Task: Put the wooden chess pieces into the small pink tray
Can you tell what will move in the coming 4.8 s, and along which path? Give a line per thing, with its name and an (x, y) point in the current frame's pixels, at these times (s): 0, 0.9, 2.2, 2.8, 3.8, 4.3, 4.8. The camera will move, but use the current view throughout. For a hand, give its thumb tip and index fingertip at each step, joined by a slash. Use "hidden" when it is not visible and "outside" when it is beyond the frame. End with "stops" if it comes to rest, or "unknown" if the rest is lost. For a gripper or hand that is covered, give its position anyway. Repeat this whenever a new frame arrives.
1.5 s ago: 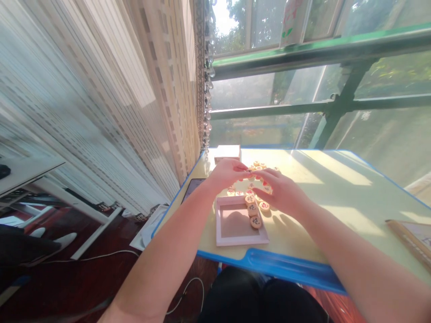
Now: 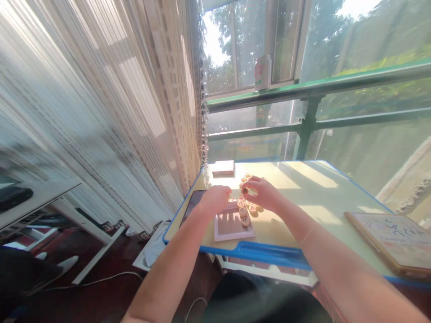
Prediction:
round wooden chess piece: (245, 190) (248, 215) (248, 219) stops
left hand: (227, 194)/(231, 195) (232, 200)/(236, 200) (232, 204)/(238, 205) (228, 201)/(235, 201) (232, 181)/(233, 183) (233, 186)/(233, 190) (238, 186)/(238, 193)
right hand: (245, 194)/(242, 192) (246, 224)/(246, 219) (248, 222)/(248, 219) (246, 222)/(247, 221) (260, 179)/(259, 177) (253, 181)/(256, 187) unknown

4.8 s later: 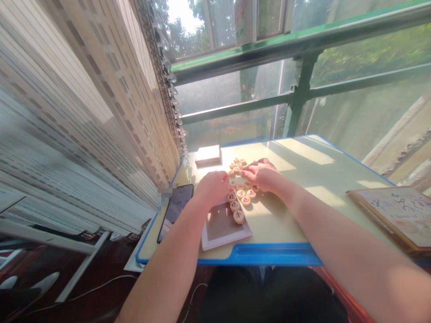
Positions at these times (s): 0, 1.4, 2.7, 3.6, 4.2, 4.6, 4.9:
round wooden chess piece: hidden (237, 166) (236, 167) (236, 173) (234, 173) (235, 176) (236, 177)
left hand: (226, 179)/(226, 186) (226, 177)/(228, 178) (235, 169)/(233, 163) (240, 179)/(235, 174) (236, 179)/(233, 173) (237, 182)/(235, 174) (235, 179)/(235, 177)

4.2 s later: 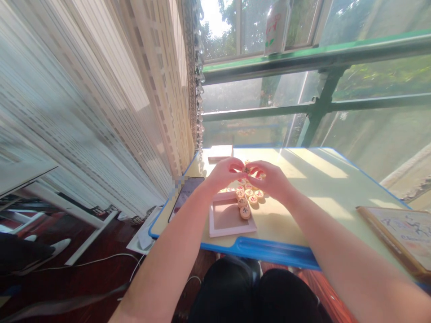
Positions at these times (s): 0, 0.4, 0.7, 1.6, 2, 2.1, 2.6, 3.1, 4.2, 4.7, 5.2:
round wooden chess piece: (246, 170) (248, 173) (249, 173) (234, 211) (251, 223) (249, 222) (243, 224) (242, 223) (238, 225) (242, 225) (247, 225)
left hand: (249, 175)/(246, 169) (249, 178)/(247, 171) (248, 174)/(247, 173) (220, 202)/(225, 200) (240, 226)/(238, 217) (243, 230)/(241, 218) (246, 233)/(242, 222) (242, 228)/(242, 226) (230, 222)/(234, 226) (233, 224)/(240, 228) (238, 226)/(244, 227)
right hand: (249, 176)/(246, 169) (248, 177)/(248, 173) (249, 177)/(248, 172) (239, 217)/(236, 214) (253, 232)/(248, 224) (251, 231)/(247, 223) (244, 232)/(236, 221) (250, 223)/(245, 224) (255, 216)/(258, 225) (256, 215)/(259, 227) (256, 215)/(257, 223)

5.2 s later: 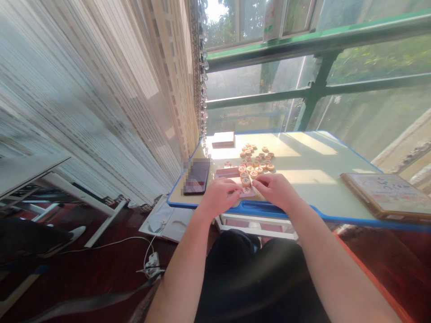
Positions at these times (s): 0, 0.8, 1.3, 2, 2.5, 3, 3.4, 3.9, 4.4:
left hand: (239, 192)/(244, 193) (240, 192)/(246, 193) (229, 183)/(235, 181) (224, 180)/(226, 170) (224, 173)/(228, 171) (234, 175)/(233, 170) (244, 151)/(242, 148) (248, 145)/(247, 136) (249, 145)/(254, 146)
right hand: (254, 182)/(255, 190) (253, 183)/(255, 191) (254, 182)/(255, 191) (255, 183)/(252, 186) (255, 181)/(257, 189) (267, 154)/(263, 154) (269, 150)/(266, 149) (264, 149)/(262, 152) (263, 152)/(260, 155)

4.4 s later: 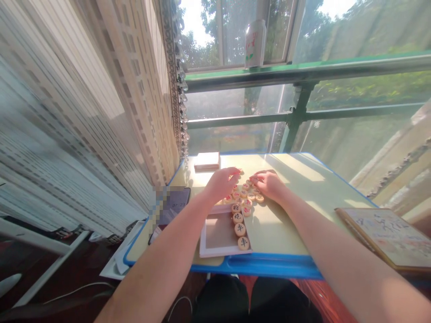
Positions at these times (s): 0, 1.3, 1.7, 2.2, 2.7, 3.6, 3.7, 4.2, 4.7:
round wooden chess piece: (240, 172) (244, 175) (245, 176) (246, 178) (245, 179) (247, 176) (245, 180) (251, 213) (250, 234)
left hand: (238, 175)/(242, 174) (243, 174)/(243, 174) (242, 178)/(246, 173) (244, 178)/(246, 175) (244, 178)/(245, 176) (235, 168)/(236, 168) (234, 167)/(236, 167) (237, 194)/(238, 186) (237, 249)/(239, 243)
right hand: (253, 179)/(250, 182) (246, 180)/(244, 174) (245, 182)/(244, 175) (242, 184)/(246, 177) (244, 185)/(244, 179) (246, 183)/(247, 177) (245, 184)/(246, 179) (249, 227)/(248, 215) (251, 252)/(250, 238)

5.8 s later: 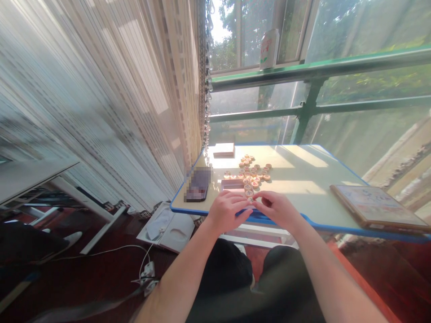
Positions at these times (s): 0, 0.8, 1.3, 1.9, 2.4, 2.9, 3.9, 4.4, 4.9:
round wooden chess piece: hidden hidden hidden hidden hidden (228, 169) (243, 160) (243, 163) (244, 158)
left hand: (251, 212)/(255, 207) (245, 207)/(247, 202) (222, 159)/(224, 158) (225, 168)/(232, 167) (225, 171)/(232, 169) (229, 170)/(230, 172) (242, 163)/(244, 158) (243, 164)/(243, 161) (245, 162)/(244, 157)
right hand: (255, 203)/(253, 202) (257, 199)/(257, 201) (260, 193)/(259, 197) (256, 166)/(256, 167) (250, 162)/(249, 159) (251, 164)/(248, 162) (246, 165)/(243, 161) (244, 166)/(242, 163) (246, 161)/(245, 159)

